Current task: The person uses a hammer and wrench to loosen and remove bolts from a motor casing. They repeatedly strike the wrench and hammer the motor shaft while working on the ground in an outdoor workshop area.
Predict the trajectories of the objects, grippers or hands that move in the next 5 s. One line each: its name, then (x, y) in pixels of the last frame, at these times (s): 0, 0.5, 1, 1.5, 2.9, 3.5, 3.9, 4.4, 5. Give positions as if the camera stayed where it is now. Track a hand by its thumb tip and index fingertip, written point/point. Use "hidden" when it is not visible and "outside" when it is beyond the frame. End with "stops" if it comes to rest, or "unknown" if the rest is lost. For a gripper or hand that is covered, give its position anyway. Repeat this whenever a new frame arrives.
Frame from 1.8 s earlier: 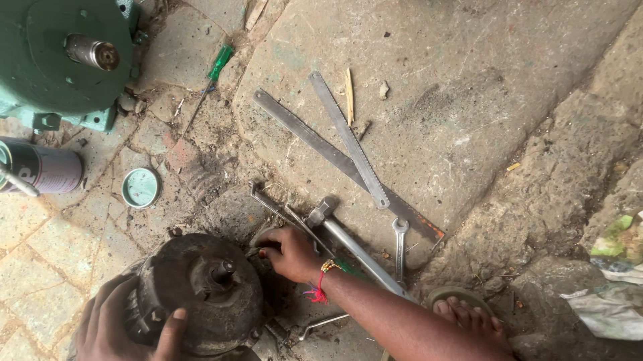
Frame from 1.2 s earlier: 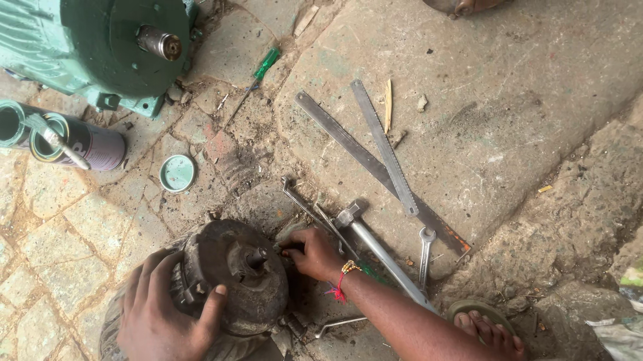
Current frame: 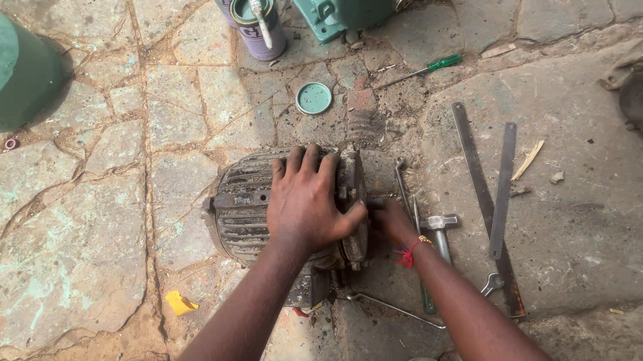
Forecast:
silver offset ring spanner: (396, 309) (396, 309) (396, 309) (396, 309) (396, 309) (364, 300) (365, 300) (369, 337) (384, 294)
right hand: (367, 213)/(357, 211) (370, 213)/(358, 206) (364, 203)/(356, 203) (360, 200)/(356, 203) (370, 209)/(361, 201) (362, 302)/(363, 284) (376, 304)/(369, 292) (368, 338)/(374, 325) (376, 266)/(373, 252)

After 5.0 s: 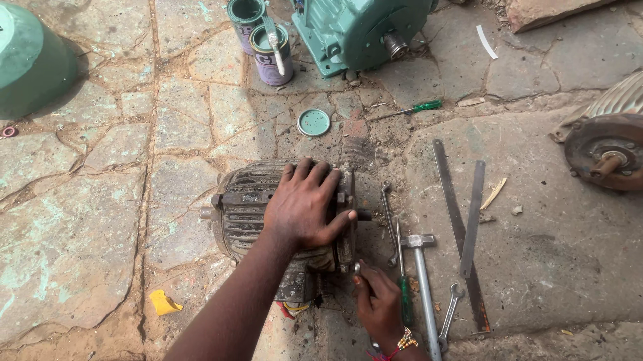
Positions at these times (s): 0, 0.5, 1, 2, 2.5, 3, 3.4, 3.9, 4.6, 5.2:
silver offset ring spanner: (366, 299) (374, 318) (375, 321) (385, 315) (371, 320) (371, 322) (365, 310) (374, 311) (390, 319) (365, 311)
right hand: (358, 278)/(357, 264) (358, 268)/(358, 273) (367, 273)/(365, 273) (383, 265)/(378, 264) (367, 275)/(362, 270) (375, 273)/(370, 273) (366, 279)/(362, 273) (374, 272)/(370, 267) (378, 270)/(373, 267) (365, 279)/(361, 269)

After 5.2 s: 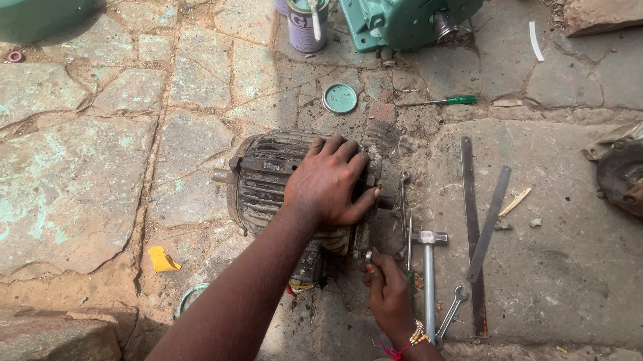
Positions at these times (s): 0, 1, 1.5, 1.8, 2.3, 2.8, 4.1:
silver offset ring spanner: (376, 301) (387, 315) (386, 314) (370, 305) (386, 317) (373, 305) (393, 316)
right hand: (370, 267)/(367, 257) (370, 264)/(367, 260) (388, 267)/(388, 256) (368, 264)/(367, 261) (376, 268)/(370, 262) (368, 273)/(366, 261) (386, 268)/(381, 262)

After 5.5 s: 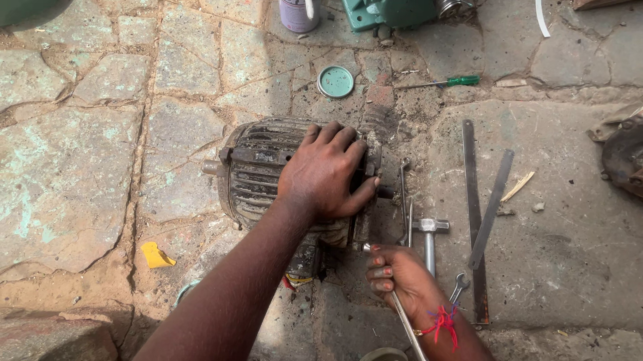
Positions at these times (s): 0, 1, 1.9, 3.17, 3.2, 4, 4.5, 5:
silver offset ring spanner: (398, 306) (377, 296) (371, 305) (356, 291) (357, 291) (384, 194) (414, 261) (437, 263)
left hand: (375, 182)/(355, 142) (374, 182)/(354, 142) (372, 183)/(356, 141) (362, 183)/(349, 142) stops
right hand: (369, 257)/(364, 251) (370, 254)/(366, 252) (373, 257)/(369, 253) (345, 305)/(357, 269) (342, 314)/(355, 272) (384, 139)/(376, 152) (416, 281)/(410, 273) (428, 275)/(433, 236)

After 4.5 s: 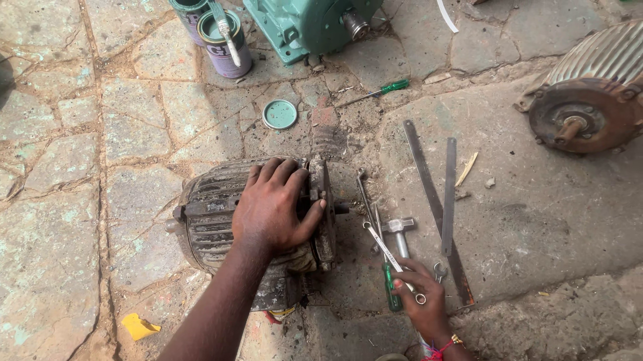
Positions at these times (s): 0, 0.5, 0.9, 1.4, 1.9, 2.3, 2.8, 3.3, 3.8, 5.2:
silver offset ring spanner: (393, 262) (410, 259) (392, 263) (360, 301) (357, 306) (367, 313) (371, 316) (367, 307) (362, 297) (406, 291)
right hand: (398, 281)/(392, 274) (404, 272)/(401, 235) (385, 259)/(385, 233) (349, 278)/(346, 262) (340, 270)/(339, 266) (354, 267)/(351, 268) (344, 267)/(341, 268) (356, 265)/(352, 265) (348, 272)/(344, 276) (376, 249)/(371, 249)

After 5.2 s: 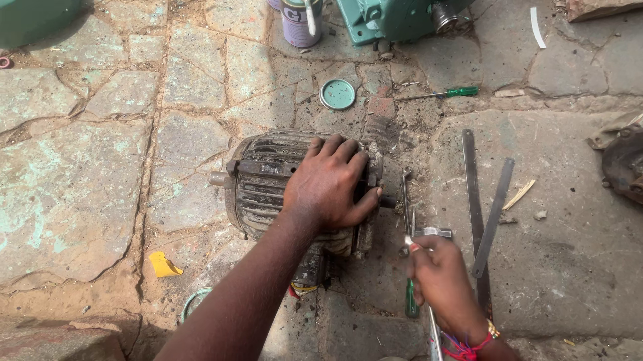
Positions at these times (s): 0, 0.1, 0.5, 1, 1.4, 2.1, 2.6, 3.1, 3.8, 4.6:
silver offset ring spanner: (428, 303) (420, 307) (380, 297) (387, 311) (421, 305) (420, 304) (381, 308) (376, 303) stops
right hand: (407, 253)/(400, 252) (406, 260)/(403, 254) (374, 266)/(370, 265) (382, 272)/(380, 261) (390, 261)/(385, 252) (406, 260)/(401, 247) (378, 268)/(374, 259) (368, 272)/(362, 264) (371, 271)/(366, 262) (371, 269)/(365, 268)

